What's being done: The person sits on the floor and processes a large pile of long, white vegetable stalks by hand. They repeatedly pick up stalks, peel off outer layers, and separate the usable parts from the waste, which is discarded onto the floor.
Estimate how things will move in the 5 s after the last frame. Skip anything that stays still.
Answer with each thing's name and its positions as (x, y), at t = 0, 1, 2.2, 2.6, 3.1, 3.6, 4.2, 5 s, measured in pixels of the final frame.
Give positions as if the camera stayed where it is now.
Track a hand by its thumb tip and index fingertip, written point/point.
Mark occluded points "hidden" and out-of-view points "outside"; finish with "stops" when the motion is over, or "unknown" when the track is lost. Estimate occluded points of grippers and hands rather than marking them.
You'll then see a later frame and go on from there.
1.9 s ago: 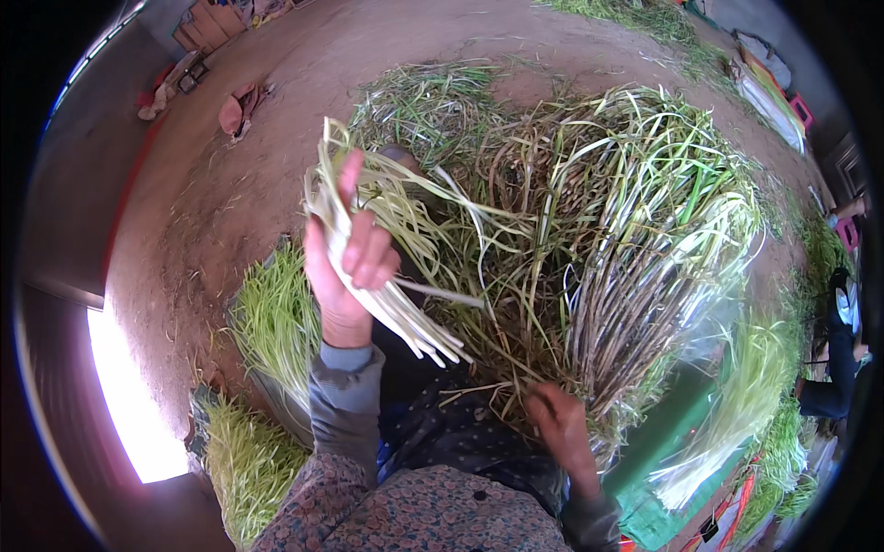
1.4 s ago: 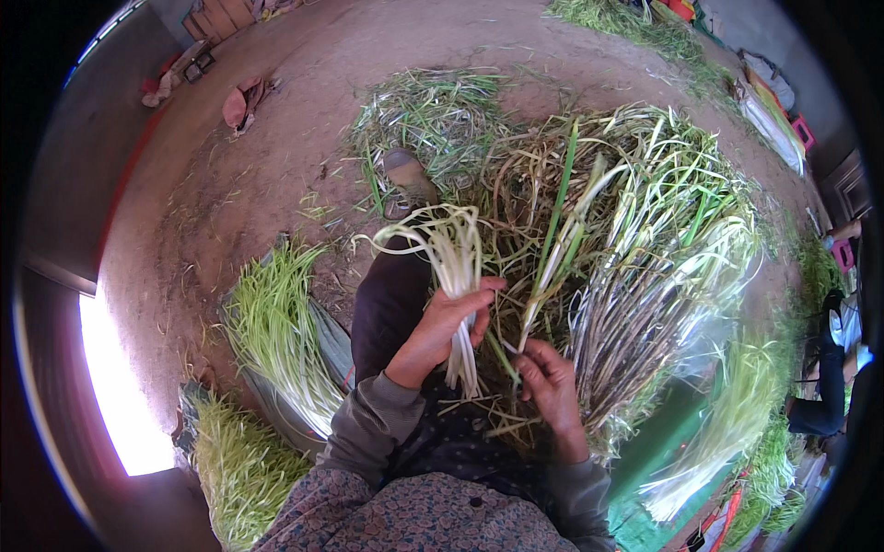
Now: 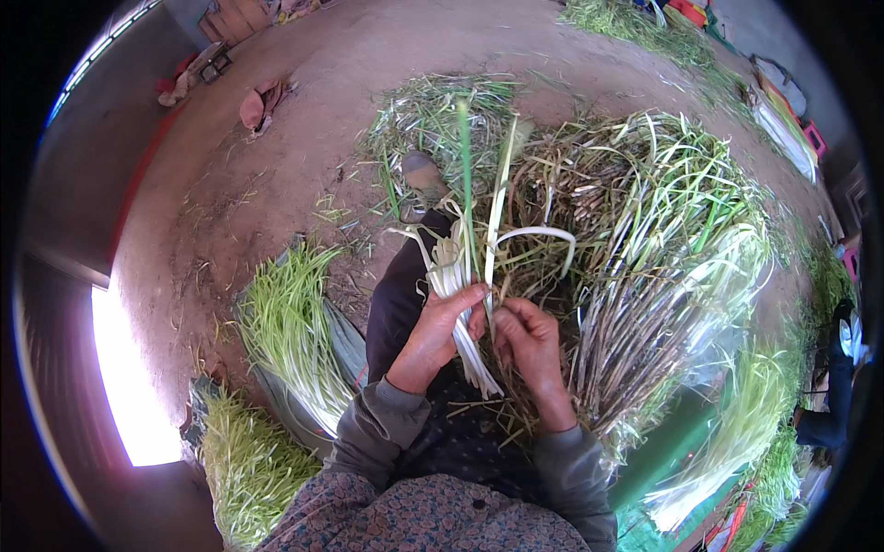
bunch of peeled white stalks: (454, 297) (458, 297) (386, 335) (500, 303) (474, 307) (421, 288) (414, 291) (441, 283)
long leafy vegetable stalk: (490, 262) (535, 290) (573, 339) (568, 288) (511, 280) (449, 295) (459, 326) hidden
left hand: (479, 283)/(486, 288) (486, 299)/(487, 297) (391, 310)/(410, 299) (523, 324)/(532, 314) (498, 311)/(504, 306) (438, 266)/(452, 256) (433, 272)/(444, 259) (457, 253)/(472, 240)
right hand: (501, 321)/(500, 310) (540, 304)/(539, 294) (654, 298)/(655, 294) (580, 275)/(574, 273) (543, 353)/(549, 347) (649, 388)/(658, 378) (558, 398)/(554, 398) (530, 384)/(542, 354)

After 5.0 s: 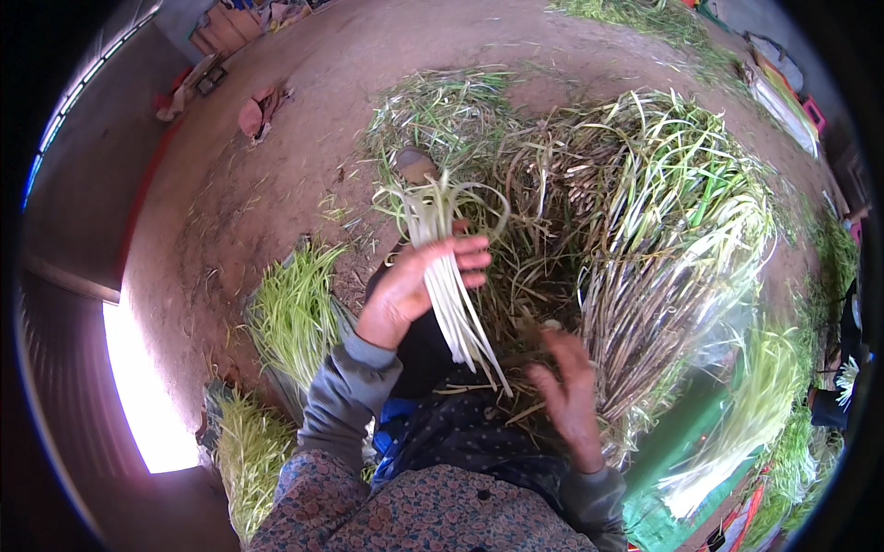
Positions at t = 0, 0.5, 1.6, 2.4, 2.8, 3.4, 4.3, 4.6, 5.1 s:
bunch of peeled white stalks: (439, 269) (460, 344) (479, 343) (479, 347) (447, 341) (459, 338) (441, 292) (442, 297) (478, 296)
long leafy vegetable stalk: hidden hidden hidden hidden hidden hidden hidden (601, 254) (524, 281)
left hand: (452, 239)/(469, 226) (477, 360)/(494, 349) (494, 359)/(505, 346) (495, 361)/(502, 356) (467, 345)/(478, 336) (477, 342)/(495, 346) (467, 288)/(471, 271) (465, 293)/(476, 287) (503, 309)/(508, 304)
right hand: (533, 367)/(544, 337) (525, 396)/(531, 384) (499, 312)/(497, 300) (519, 289)/(516, 291) (664, 268)/(658, 263) (593, 321)/(596, 326) (569, 339)/(573, 331) (585, 312)/(595, 305) (500, 408)/(507, 397)

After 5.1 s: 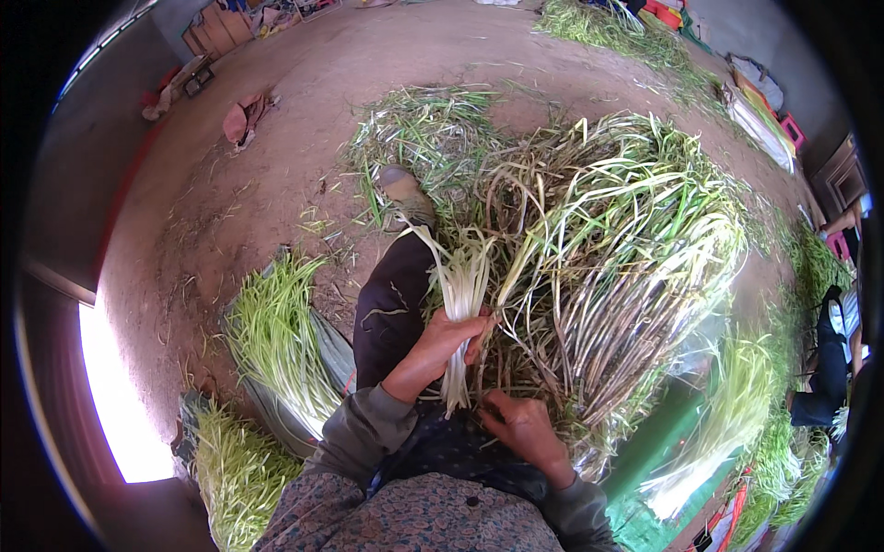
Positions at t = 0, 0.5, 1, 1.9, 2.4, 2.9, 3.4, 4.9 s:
bunch of peeled white stalks: (461, 306) (471, 309) (442, 283) (411, 307) (472, 311) (409, 286) (418, 257) (498, 290)
long leafy vegetable stalk: (506, 293) (519, 285) (472, 288) (558, 326) (537, 267) (422, 280) hidden hidden
left hand: (486, 319)/(490, 314) (496, 322)/(498, 316) (469, 283)/(478, 283) (433, 303)/(441, 301) (495, 330)/(506, 313) (419, 267)/(434, 263) (428, 236)/(458, 230) (520, 316)/(518, 302)
right hand: (485, 414)/(491, 403) (522, 298)/(517, 301) (574, 395)/(571, 386) (680, 330)/(676, 318) (560, 256)/(549, 251) (507, 371)/(502, 365) (544, 350)/(554, 335) (506, 408)/(505, 394)

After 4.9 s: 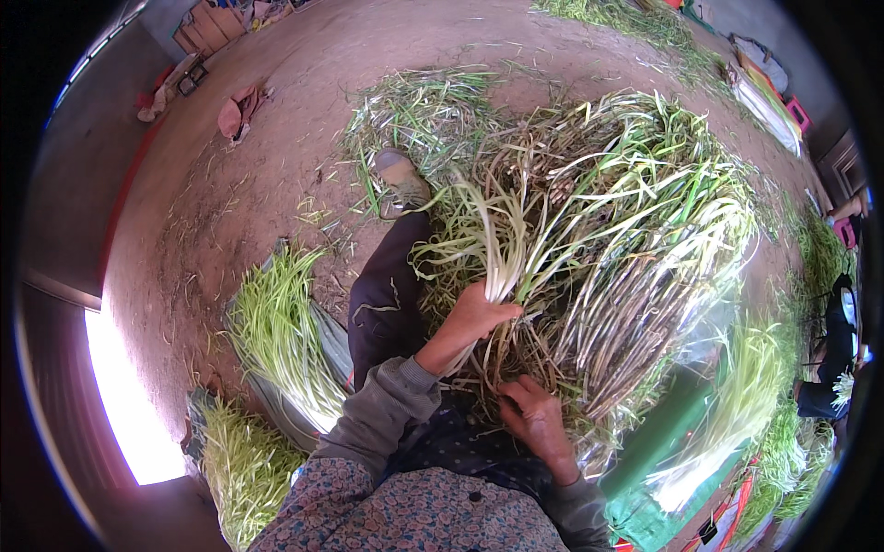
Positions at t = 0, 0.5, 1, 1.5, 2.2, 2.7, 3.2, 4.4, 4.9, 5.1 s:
bunch of peeled white stalks: (497, 280) (497, 286) (491, 284) (487, 283) (453, 305) (453, 269) (506, 293) (456, 273) (405, 281) (478, 283)
long leafy vegetable stalk: (528, 279) (526, 281) (523, 277) (522, 273) (523, 289) (581, 318) (546, 303) (563, 323) (626, 330) (555, 276)
left hand: (521, 308)/(519, 293) (514, 309)/(512, 310) (515, 301)/(510, 305) (509, 297)/(506, 299) (482, 325)/(485, 315) (480, 272)/(482, 268) (530, 316)/(531, 303) (484, 274)/(488, 276) (421, 254)/(427, 249) (501, 298)/(509, 280)
right hand: (507, 403)/(505, 390) (504, 408)/(502, 395) (505, 411)/(502, 398) (506, 413)/(504, 401) (510, 306)/(507, 316) (559, 331)/(557, 325) (526, 325)/(523, 309) (568, 323)/(567, 309) (654, 324)/(650, 311) (564, 275)/(558, 273)

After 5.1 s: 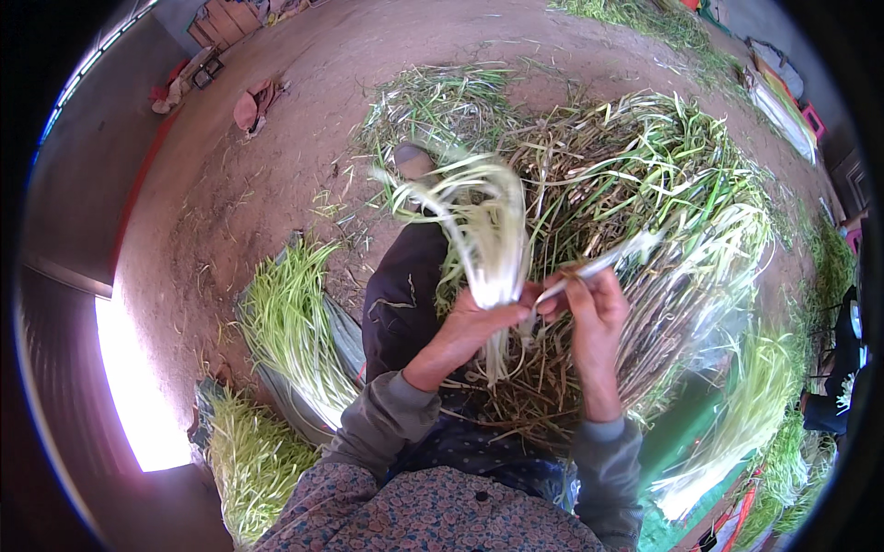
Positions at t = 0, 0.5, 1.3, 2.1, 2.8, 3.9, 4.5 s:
bunch of peeled white stalks: (496, 283) (477, 294) (419, 265) (467, 290) (444, 291) (444, 279) (445, 283)
long leafy vegetable stalk: (573, 279) (551, 279) (421, 240) hidden hidden hidden hidden
long leafy vegetable stalk: hidden hidden hidden hidden (524, 268) (482, 288) (483, 288)
left hand: (518, 299)/(527, 280) (502, 309)/(510, 305) (416, 227)/(430, 226) (485, 284)/(496, 284) (476, 293)/(487, 290) (469, 272)/(469, 270) (476, 274)/(470, 276)
right hand: (583, 278)/(577, 276) (556, 279)/(554, 284) (517, 366)/(516, 363) (617, 331)/(618, 319) (521, 378)/(527, 373) (603, 388)/(605, 388) (568, 356)/(570, 350)

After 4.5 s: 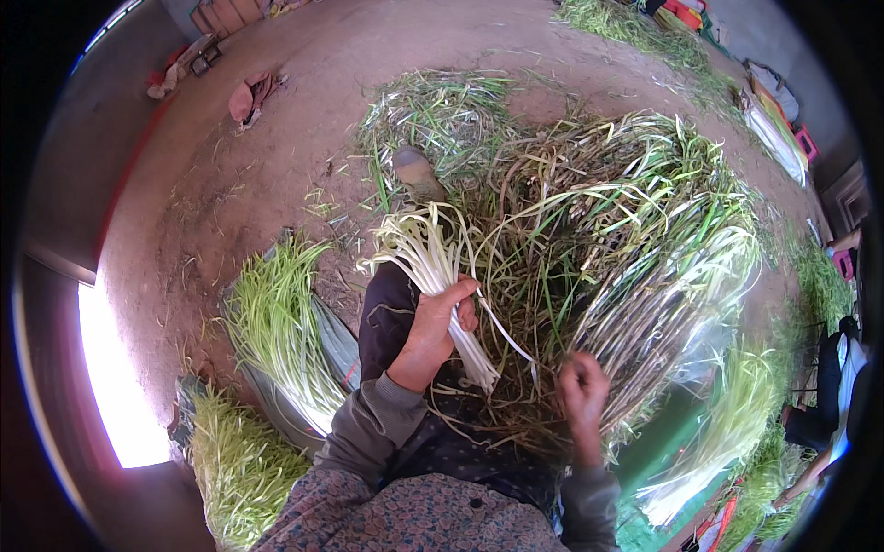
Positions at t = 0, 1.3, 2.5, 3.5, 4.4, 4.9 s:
bunch of peeled white stalks: (443, 290) (453, 300) (405, 281) (507, 295) (510, 301) (481, 286)
long leafy vegetable stalk: hidden hidden hidden (563, 299) (550, 264) (550, 270)
left hand: (474, 282)/(468, 284) (479, 306)/(485, 300) (422, 267)/(443, 232) (543, 316)/(540, 309) (541, 322)/(540, 315) (521, 302)/(521, 292)
right hand: (560, 364)/(562, 359) (500, 347)/(504, 338) (557, 365)/(562, 350) (537, 377)/(547, 376) (589, 328)/(603, 311) (536, 325)/(545, 317)

